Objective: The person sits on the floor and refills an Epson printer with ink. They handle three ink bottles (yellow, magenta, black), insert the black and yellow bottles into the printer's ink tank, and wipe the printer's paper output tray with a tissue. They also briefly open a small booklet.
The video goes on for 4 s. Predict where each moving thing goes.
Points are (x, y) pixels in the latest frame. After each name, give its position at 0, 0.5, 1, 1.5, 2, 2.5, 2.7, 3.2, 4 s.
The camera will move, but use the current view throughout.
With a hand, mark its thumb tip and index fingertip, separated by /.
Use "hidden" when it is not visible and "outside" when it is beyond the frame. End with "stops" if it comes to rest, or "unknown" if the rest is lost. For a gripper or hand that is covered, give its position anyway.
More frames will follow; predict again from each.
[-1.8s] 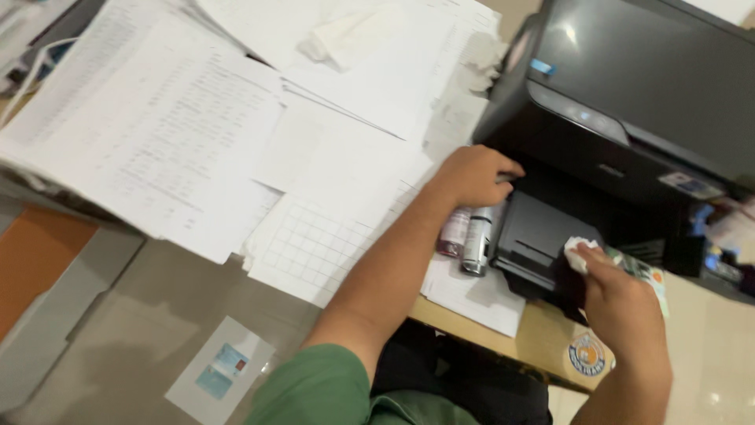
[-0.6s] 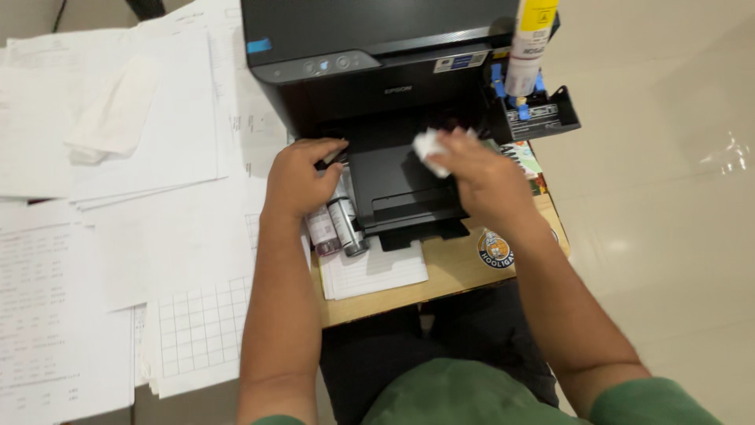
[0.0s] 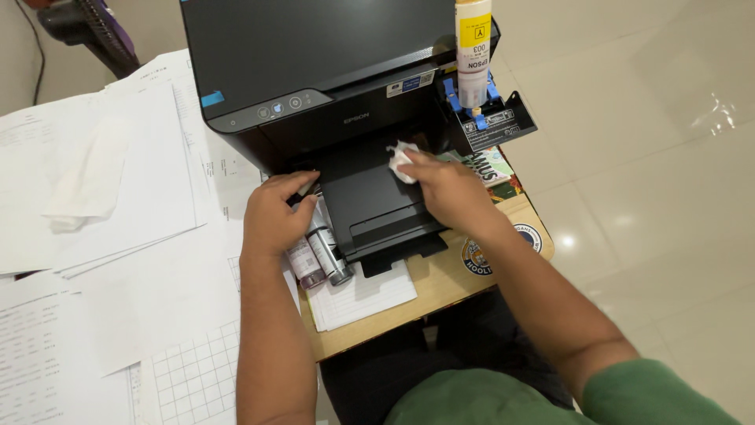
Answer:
white tissue: (403, 162) (431, 224) (450, 227) (411, 228) (359, 240) (438, 250) (454, 231) (380, 197) (304, 189)
left hand: (313, 198)/(315, 172) (313, 200)/(314, 175) (298, 186)/(294, 152) (373, 289)/(342, 257) (355, 275)/(337, 259) (352, 272)/(336, 257) (352, 271)/(336, 256) (353, 273)/(334, 257) (349, 275)/(328, 260)
right hand: (430, 181)/(402, 170) (470, 245)/(435, 229) (475, 245)/(455, 224) (428, 250)/(403, 240) (377, 255)/(351, 249) (460, 256)/(438, 249) (474, 236)/(454, 224) (391, 189)/(370, 182) (327, 191)/(304, 195)

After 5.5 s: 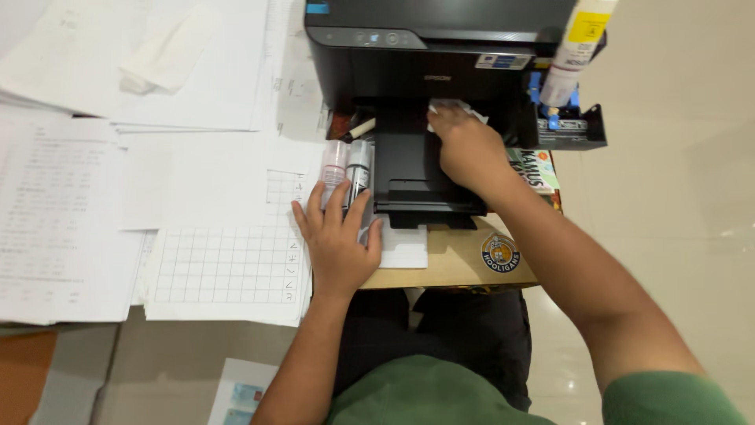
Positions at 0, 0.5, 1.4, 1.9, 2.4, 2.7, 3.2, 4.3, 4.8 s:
white tissue: (454, 113) (466, 115) (457, 187) (488, 212) (485, 207) (497, 213) (495, 213) (450, 158) (450, 158)
small green Kamus Kanji booklet: (531, 171) (531, 171) (531, 171) (531, 171) (531, 171) (531, 171) (531, 171) (506, 166) (607, 200)
left hand: (377, 221)/(366, 194) (381, 217)/(371, 194) (375, 223)/(368, 191) (379, 228)/(367, 198) (380, 228)/(369, 199) (378, 242)/(367, 213) (373, 239)/(362, 211) (417, 282)/(417, 271) (536, 297)/(535, 261)
right hand: (452, 141)/(431, 115) (479, 142)/(470, 113) (486, 214)/(464, 192) (517, 224)/(510, 204) (507, 216)/(500, 203) (520, 228)/(517, 211) (521, 224)/(517, 208) (529, 152)/(575, 153) (638, 206)/(635, 198)

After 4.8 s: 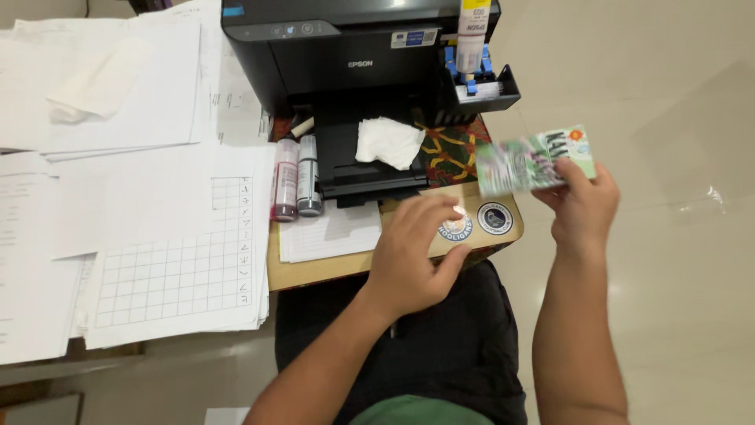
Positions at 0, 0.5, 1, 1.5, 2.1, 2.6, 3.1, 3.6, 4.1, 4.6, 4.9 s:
small green Kamus Kanji booklet: (536, 161) (479, 238) (477, 224) (501, 212) (493, 212) (512, 202) (513, 197) (514, 197) (520, 175) (469, 165) (469, 165)
left hand: (469, 251)/(460, 215) (490, 214)/(470, 195) (465, 199)/(466, 180) (511, 204)/(484, 146) (455, 201)/(480, 167) (467, 195)/(479, 187) (466, 191)/(481, 185) (466, 196)/(479, 192) (505, 212)/(507, 185) (354, 180)/(342, 162) (346, 190)/(331, 173)
right hand: (563, 161)/(561, 155) (515, 211)/(502, 192) (522, 209)/(514, 204) (533, 198)/(522, 198) (555, 193)/(545, 197) (583, 184)/(557, 187) (582, 180)/(553, 183) (585, 181)/(550, 184) (515, 196)/(541, 159) (447, 188)/(450, 163) (380, 195)/(373, 161)

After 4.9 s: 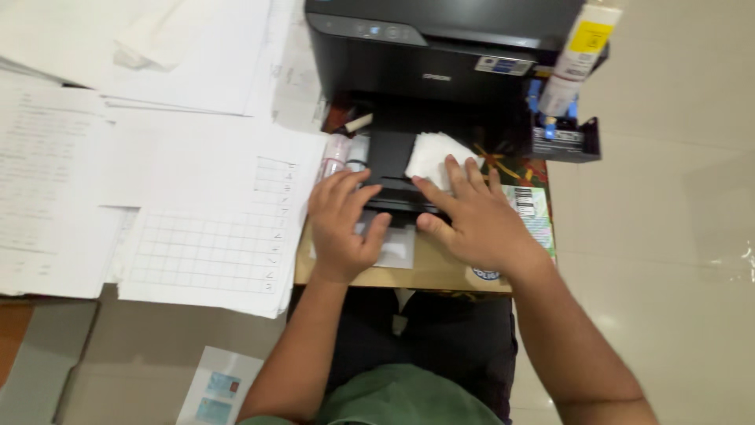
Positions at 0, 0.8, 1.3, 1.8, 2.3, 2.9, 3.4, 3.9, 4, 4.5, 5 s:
white tissue: (439, 159) (392, 153) (455, 119) (410, 177) (438, 177) (454, 205) (485, 165) (415, 134) (411, 119) (382, 157) (438, 164)
left hand: (388, 214)/(375, 191) (366, 212)/(365, 208) (369, 216)/(371, 201) (369, 212)/(366, 195) (370, 212)/(370, 201) (370, 213)/(374, 202) (372, 217)/(374, 202) (369, 218)/(371, 203) (368, 218)/(368, 200) (357, 216)/(360, 196) (356, 216)/(360, 194)
right hand: (421, 222)/(419, 180) (385, 218)/(384, 169) (417, 159)/(442, 120) (396, 238)/(401, 194) (413, 235)/(435, 194) (457, 238)/(465, 218) (502, 185)/(498, 162) (442, 160)/(410, 144) (434, 144)/(405, 128) (408, 183)/(369, 179) (464, 204)/(430, 186)

